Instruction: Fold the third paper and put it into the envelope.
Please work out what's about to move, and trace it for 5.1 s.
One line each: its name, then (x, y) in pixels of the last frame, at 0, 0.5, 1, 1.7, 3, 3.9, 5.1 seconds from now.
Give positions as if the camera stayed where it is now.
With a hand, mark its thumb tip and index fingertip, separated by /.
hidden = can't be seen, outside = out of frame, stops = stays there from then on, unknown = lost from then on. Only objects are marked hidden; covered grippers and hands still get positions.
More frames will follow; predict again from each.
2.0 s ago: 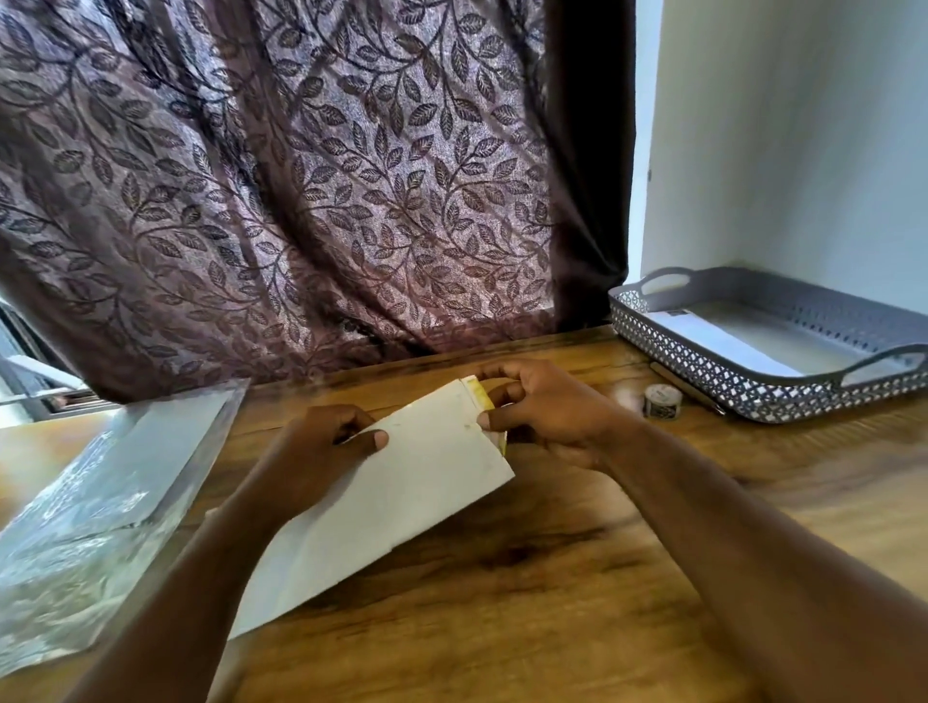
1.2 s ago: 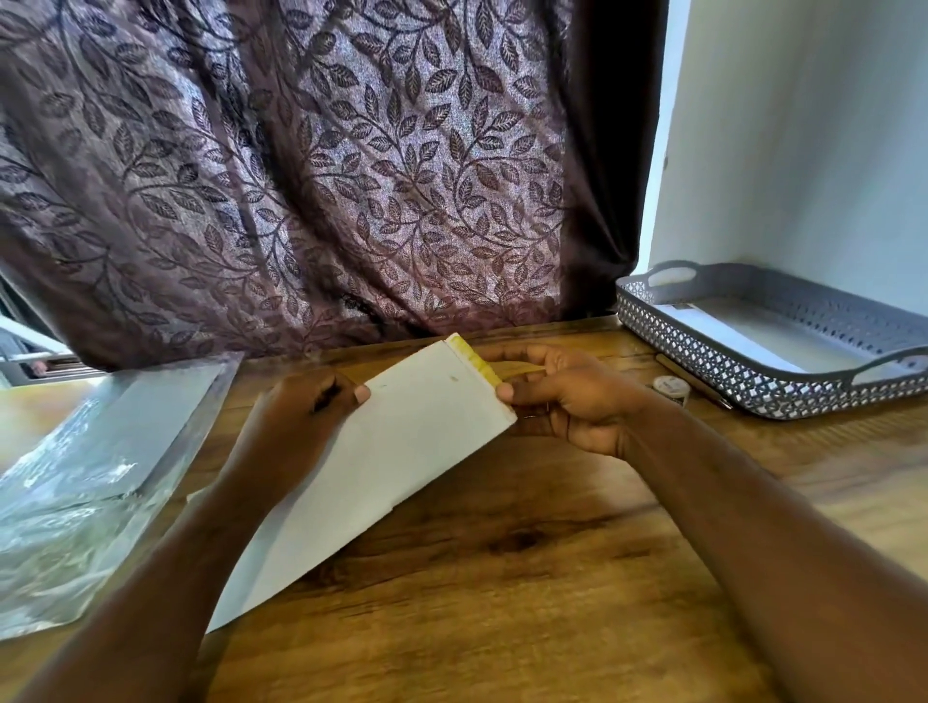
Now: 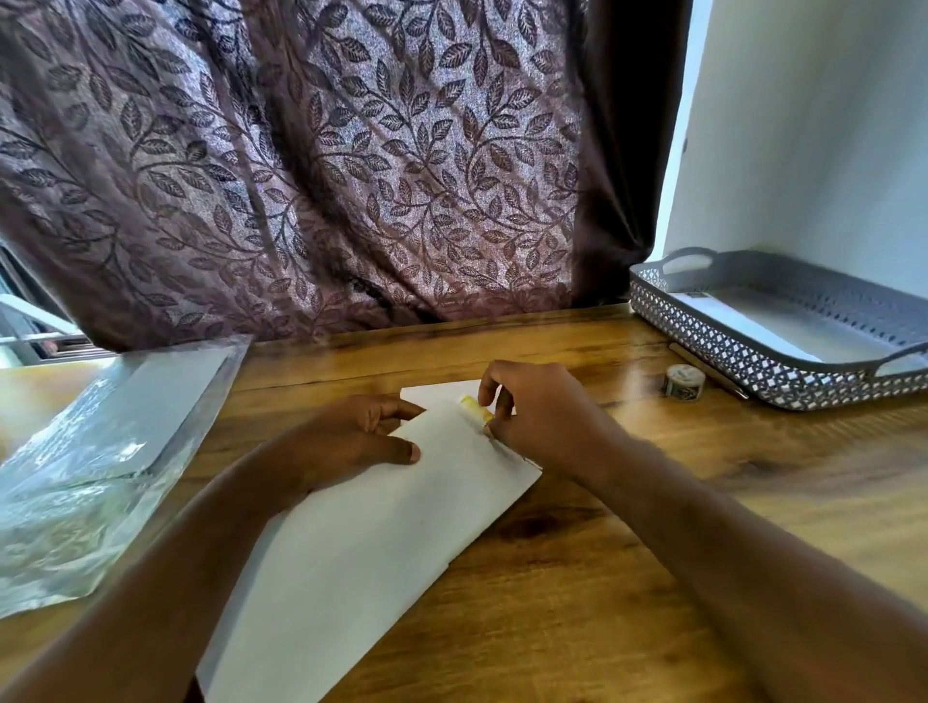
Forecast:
white envelope with yellow flap: (374, 533) (373, 537) (380, 535) (387, 537) (420, 402) (428, 418) (365, 393)
folded white paper: (432, 393) (432, 393) (432, 393) (432, 393) hidden hidden (506, 397)
left hand: (418, 453)/(432, 420) (425, 450)/(440, 419) (444, 466)/(445, 423) (434, 412)/(453, 411) (458, 443)/(457, 326) (427, 477)/(450, 348) (407, 456)/(368, 319)
right hand: (489, 424)/(482, 405) (479, 414)/(481, 414) (466, 413)/(472, 392) (465, 425)/(446, 459) (534, 337)/(468, 364) (493, 355)/(468, 372) (554, 393)/(547, 361)

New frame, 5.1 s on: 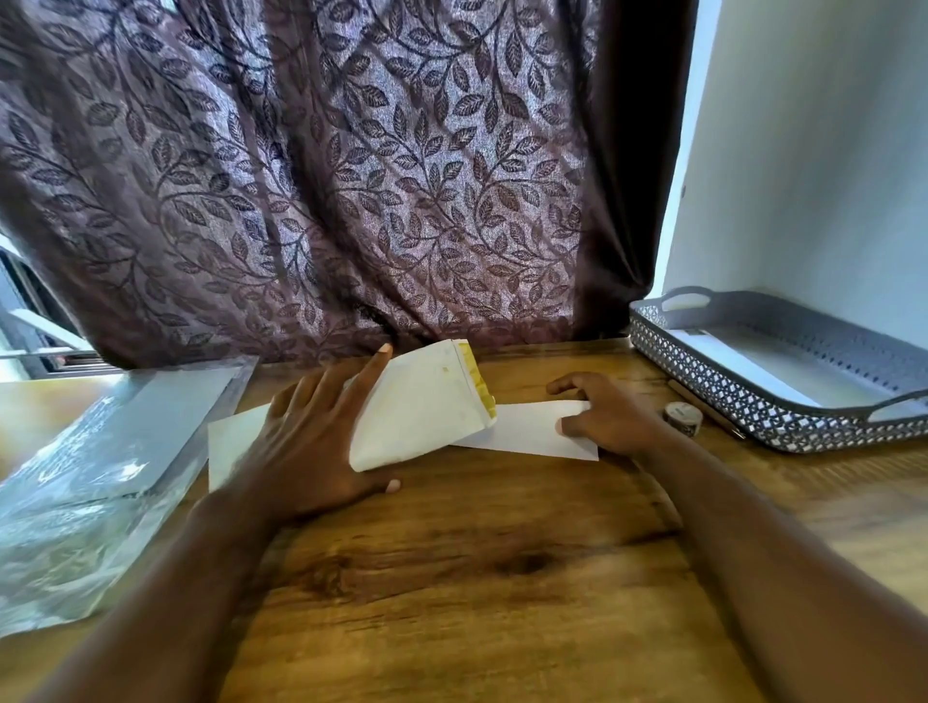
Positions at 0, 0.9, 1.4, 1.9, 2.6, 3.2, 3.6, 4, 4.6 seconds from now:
white envelope with yellow flap: (370, 420) (357, 409) (387, 418) (388, 415) (396, 426) (402, 439) (447, 509) (453, 559) (433, 561)
folded white paper: (508, 428) (513, 365) (510, 379) hidden hidden hidden hidden hidden hidden
left hand: (408, 484)/(376, 348) (398, 475)/(359, 339) (431, 480)/(397, 347) (432, 474)/(393, 341) (440, 484)/(411, 350) (452, 473)/(404, 346) (452, 446)/(458, 446) (442, 437)/(454, 431) (453, 420)/(456, 436)
right hand: (555, 425)/(548, 392) (606, 342)/(590, 345) (526, 376)/(536, 368) (518, 366)/(499, 375) (476, 409)/(464, 401) (492, 413)/(498, 384) (522, 402)/(527, 390) (478, 404)/(467, 419) (467, 427)/(465, 442)

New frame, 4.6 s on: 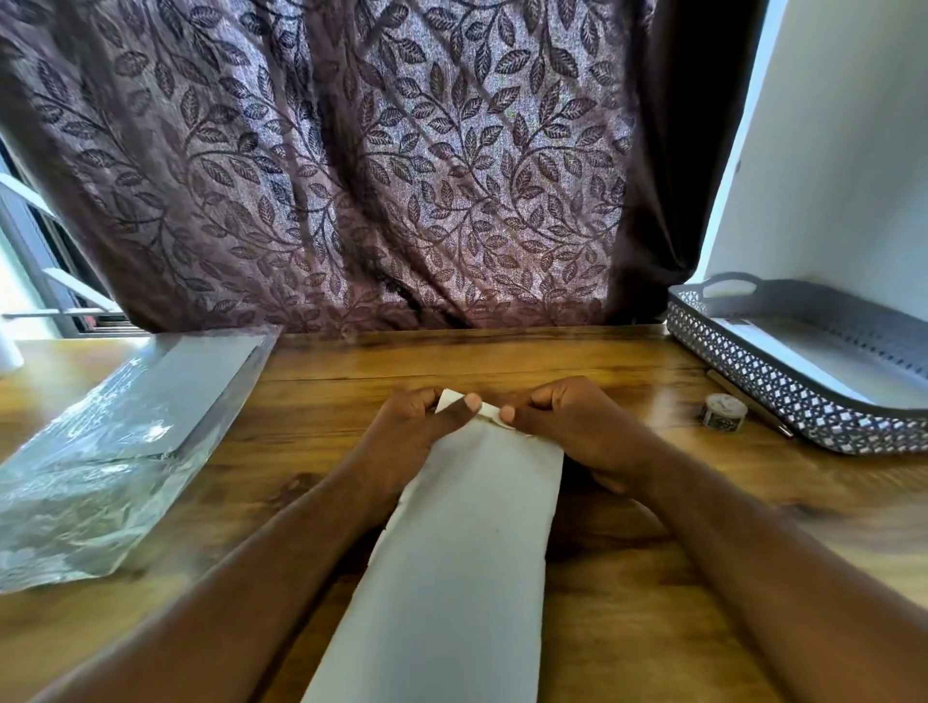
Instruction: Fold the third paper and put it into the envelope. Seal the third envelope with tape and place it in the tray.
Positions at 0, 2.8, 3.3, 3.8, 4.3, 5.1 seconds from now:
white envelope with yellow flap: (457, 544) (503, 417) (522, 470) stops
small patterned tape roll: (724, 413) (724, 413) (724, 413) (701, 411) (681, 409) (527, 433)
left hand: (483, 400)/(484, 417) (439, 377)/(484, 406) (478, 444)/(476, 423) (483, 426)/(484, 405) (487, 424)/(497, 406) (513, 433)/(515, 396)
right hand: (495, 408)/(492, 424) (549, 353)/(547, 358) (534, 403)/(552, 400) (684, 380)/(672, 376) (675, 413)/(680, 399) (539, 456)/(524, 435)

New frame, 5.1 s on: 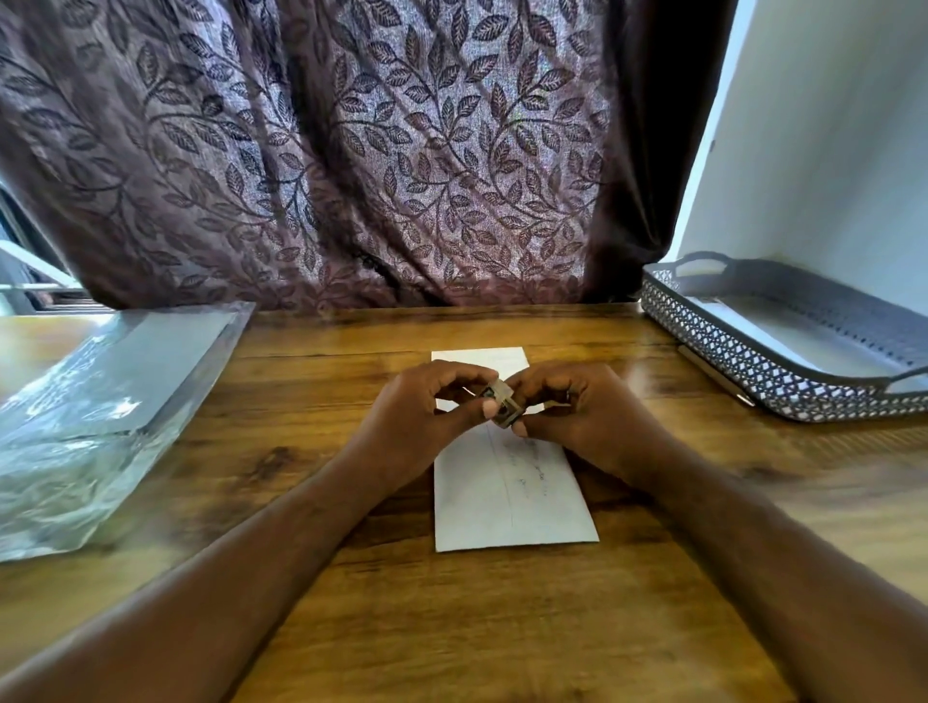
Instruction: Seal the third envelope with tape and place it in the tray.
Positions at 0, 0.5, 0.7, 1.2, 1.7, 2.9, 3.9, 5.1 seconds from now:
white envelope with yellow flap: (500, 449) (500, 449) (500, 449) (500, 449) (500, 449) (500, 449) (504, 517) (503, 521)
small patterned tape roll: (503, 403) (497, 411) (508, 403) (568, 375) (666, 378) stops
left hand: (490, 404)/(492, 368) (473, 398)/(477, 395) (468, 388)/(472, 389) (457, 383)/(466, 385) (465, 390)/(474, 379) (436, 386)/(444, 359) (481, 429)/(466, 387) (487, 424)/(483, 382)
right hand: (516, 427)/(501, 406) (506, 429)/(508, 410) (508, 418)/(514, 384) (551, 392)/(567, 346) (650, 375)/(683, 341) (498, 398)/(497, 399) (492, 385)/(515, 400) (482, 393)/(510, 394)

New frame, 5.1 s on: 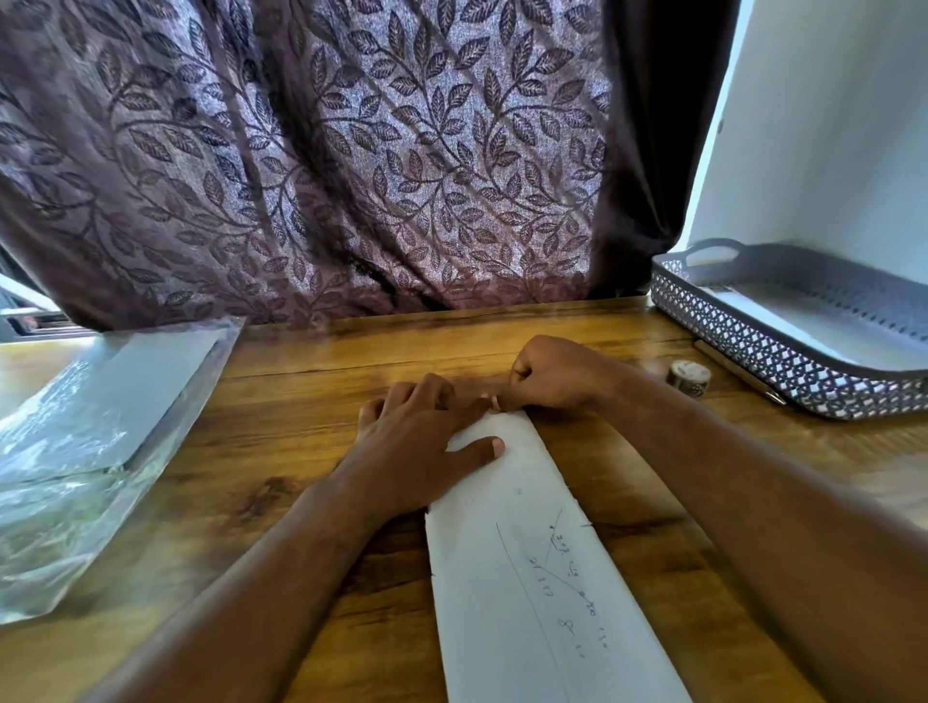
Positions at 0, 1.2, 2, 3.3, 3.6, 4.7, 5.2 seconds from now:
white envelope with yellow flap: (522, 551) (513, 542) (515, 544) (500, 513) (507, 475) (716, 336) outside
left hand: (498, 441)/(491, 393) (502, 443)/(495, 397) (499, 445)/(497, 403) (416, 382)/(405, 386) (402, 355)/(406, 362) (572, 372)/(595, 395) (861, 388)/(831, 419)
right hand: (490, 405)/(520, 404) (505, 398)/(517, 389) (491, 390)/(516, 388) (508, 434)/(520, 392) (527, 413)/(524, 408) (782, 393)/(771, 379) outside

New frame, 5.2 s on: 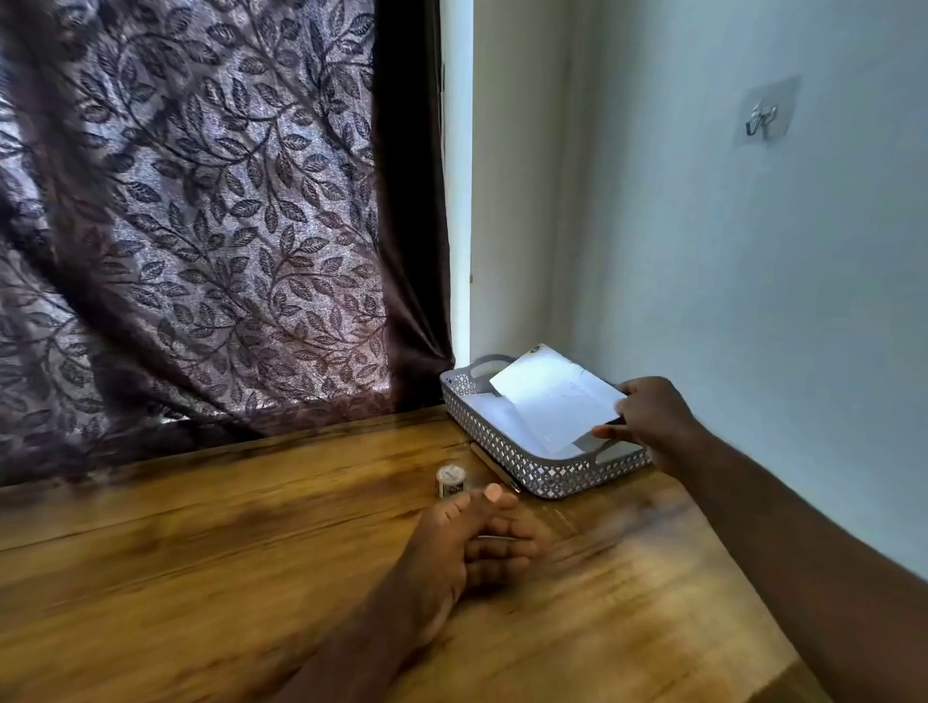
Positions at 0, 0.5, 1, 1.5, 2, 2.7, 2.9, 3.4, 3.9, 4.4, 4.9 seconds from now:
white envelope with yellow flap: (558, 396) (531, 417) (519, 421) stops
small patterned tape roll: (451, 481) (451, 481) (451, 481) (452, 480) (452, 476) (428, 464) (419, 460) (458, 472) (519, 513) (524, 522) (548, 516)
dark pen with metal tip: (496, 468) (496, 468) (496, 468) (486, 458) (475, 448) (483, 498) (485, 514) (492, 560) (604, 499) hidden hidden
left hand: (501, 484)/(514, 505) (495, 500)/(499, 496) (450, 489)/(443, 466) (467, 501)/(449, 461) (454, 479)/(450, 455) (439, 460)/(417, 444) (430, 455)/(407, 437) (471, 481)/(459, 454) (532, 540)/(532, 492) (537, 549)/(546, 500) (556, 536)/(563, 486)
right hand: (623, 418)/(605, 415) (579, 424)/(577, 419) (493, 442)/(488, 416) (490, 446)/(474, 422) (478, 473)/(473, 468) (474, 470)/(470, 461) (471, 476)/(465, 464) (506, 519)/(506, 520) (625, 492)/(615, 482) (629, 487)/(623, 475) (599, 517)/(589, 501)

